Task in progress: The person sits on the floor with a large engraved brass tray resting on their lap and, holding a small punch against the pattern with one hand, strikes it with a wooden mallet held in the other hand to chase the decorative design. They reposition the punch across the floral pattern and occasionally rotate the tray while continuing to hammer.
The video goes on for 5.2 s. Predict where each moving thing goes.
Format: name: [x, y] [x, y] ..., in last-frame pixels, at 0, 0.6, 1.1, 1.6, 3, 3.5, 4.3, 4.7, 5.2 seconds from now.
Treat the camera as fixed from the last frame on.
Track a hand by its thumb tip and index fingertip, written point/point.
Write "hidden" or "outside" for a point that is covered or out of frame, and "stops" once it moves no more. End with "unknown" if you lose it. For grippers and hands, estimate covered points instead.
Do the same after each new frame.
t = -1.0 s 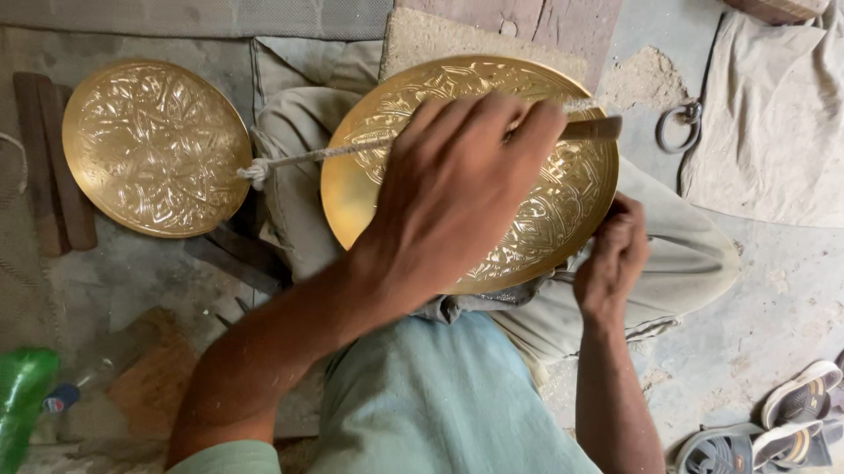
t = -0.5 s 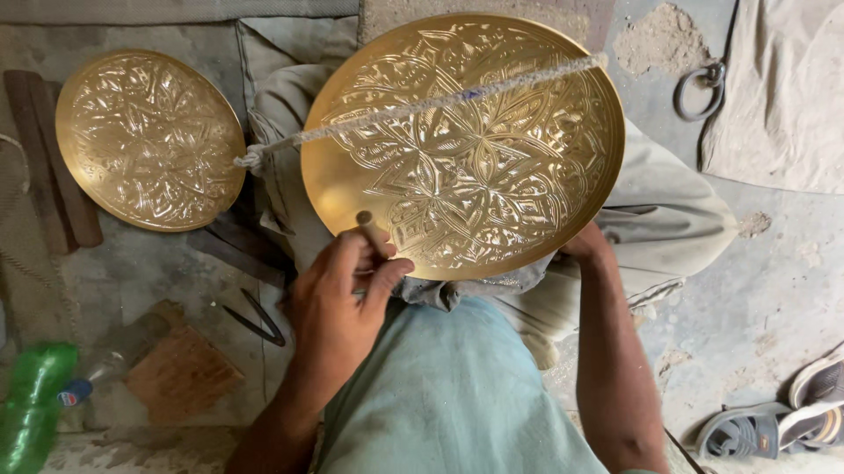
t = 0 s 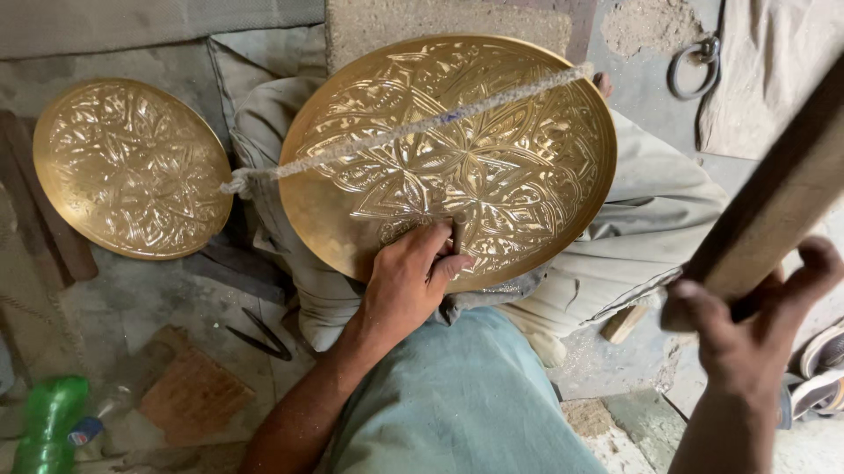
small metal punch: [448, 237] [478, 231] [476, 242] [481, 238] [476, 237] [477, 247] [467, 252] [473, 243] [465, 227]
wooden mallet stick: [778, 184] [718, 175] [634, 260] [611, 236] [594, 246] [623, 240] [614, 295] [608, 249] [609, 299]
left hand: [470, 259]/[455, 238] [479, 262]/[472, 234] [475, 266]/[471, 237] [476, 266]/[472, 236] [471, 264]/[478, 230] [473, 266]/[473, 242] [468, 266]/[470, 240] [467, 269]/[470, 238] [465, 269]/[463, 244]
right hand: [673, 268]/[727, 225] [657, 244]/[718, 190] [644, 282]/[655, 228] [641, 292]/[647, 240] [637, 301]/[648, 250] [629, 307]/[659, 249] [635, 315]/[638, 258] [638, 306]/[654, 251] [633, 309]/[644, 258]

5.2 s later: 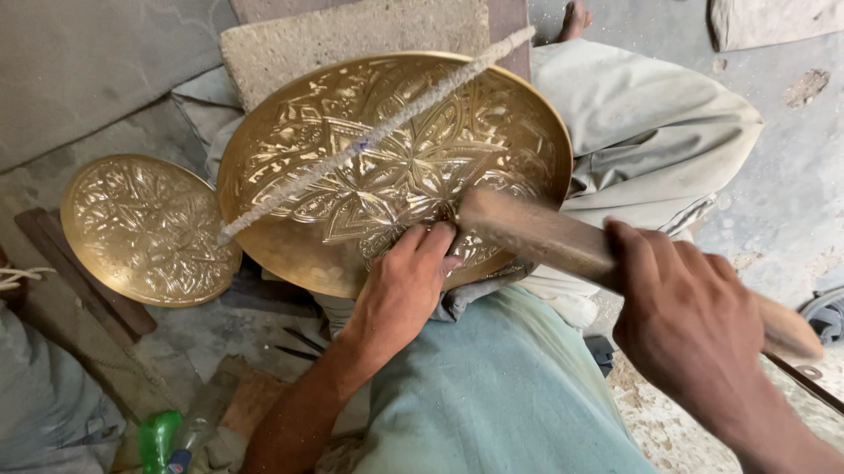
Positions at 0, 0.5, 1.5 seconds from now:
small metal punch: [448, 219] [453, 221] [396, 243]
wooden mallet stick: [613, 261] [607, 201] [624, 211]
left hand: [458, 261]/[450, 237] [458, 260]/[450, 233] [420, 254]/[399, 246]
right hand: [641, 267]/[644, 210] [642, 259]/[644, 203] [655, 267]/[665, 200]

